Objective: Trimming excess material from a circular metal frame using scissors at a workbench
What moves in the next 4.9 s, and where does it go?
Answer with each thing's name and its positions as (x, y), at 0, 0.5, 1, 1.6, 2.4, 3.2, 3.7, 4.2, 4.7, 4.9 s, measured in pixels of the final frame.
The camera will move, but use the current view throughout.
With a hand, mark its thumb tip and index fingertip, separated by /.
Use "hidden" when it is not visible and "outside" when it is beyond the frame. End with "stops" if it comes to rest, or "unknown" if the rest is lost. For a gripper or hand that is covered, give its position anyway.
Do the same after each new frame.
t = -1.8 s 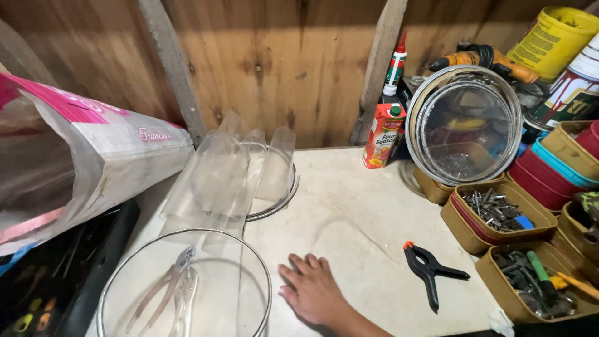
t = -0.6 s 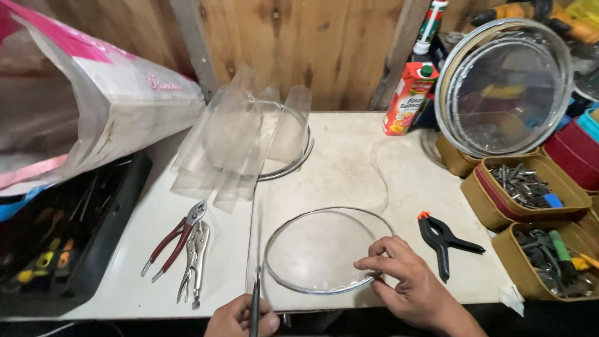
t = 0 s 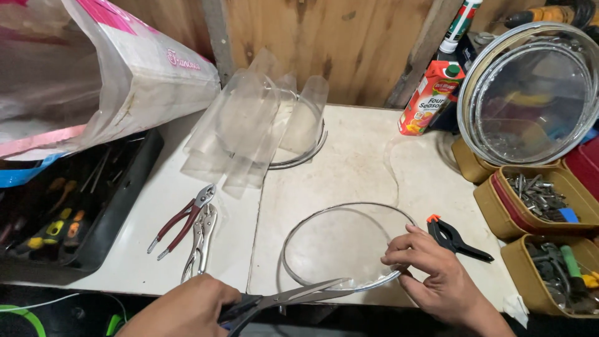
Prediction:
large black-handled scissors: (276, 301) (280, 299) (283, 298) (285, 294) (280, 293) (282, 296) (281, 292) (278, 295) (286, 292) (287, 292)
left hand: (223, 336)/(221, 331) outside/(237, 320) (241, 335)/(237, 315) (246, 336)/(237, 312) (238, 333)/(236, 311) (246, 334)/(231, 318) (251, 328)/(228, 312) (243, 330)/(232, 318) (252, 336)/(240, 315) (258, 333)/(241, 315)
right hand: (402, 274)/(384, 265) (394, 269)/(384, 258) (397, 266)/(386, 255) (393, 268)/(383, 256) (373, 298)/(372, 275) (356, 293)/(359, 270) (346, 287)/(364, 239) (371, 280)/(382, 257) (373, 278)/(387, 259) (374, 279)/(387, 258)

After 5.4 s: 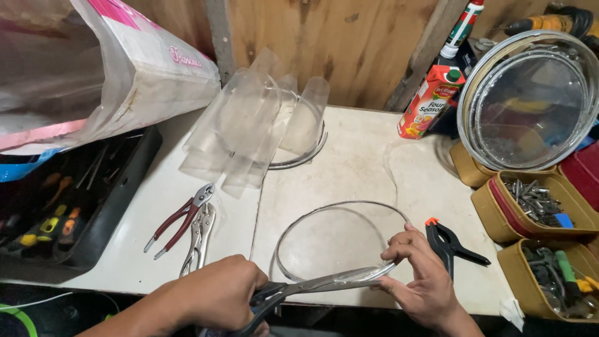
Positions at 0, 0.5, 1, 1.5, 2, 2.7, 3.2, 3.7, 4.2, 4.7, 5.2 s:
large black-handled scissors: (292, 289) (277, 294) (285, 294) (296, 289) (282, 294) (275, 299) (281, 292) (300, 288) (299, 281) stops
left hand: (261, 335)/(247, 313) (240, 333)/(235, 317) (255, 334)/(236, 321) (267, 327)/(250, 318) (250, 329)/(233, 322) outside/(228, 324) (249, 331)/(232, 317) (278, 330)/(259, 307) (266, 321)/(255, 291) (257, 308)/(249, 289) (261, 300)/(252, 287)
right hand: (372, 281)/(386, 258) (374, 284)/(389, 257) (365, 282)/(382, 257) (351, 280)/(368, 257) (382, 271)/(383, 238) (370, 281)/(374, 265) (368, 282)/(372, 266) (332, 294)/(329, 287) (349, 269)/(353, 277) (347, 267)/(353, 276) (340, 254)/(346, 264)

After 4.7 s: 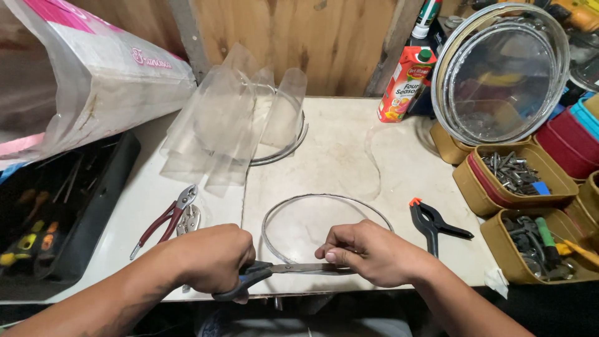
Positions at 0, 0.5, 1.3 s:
right hand: (326, 254)/(334, 262) (320, 242)/(327, 251) (313, 230)/(317, 241)

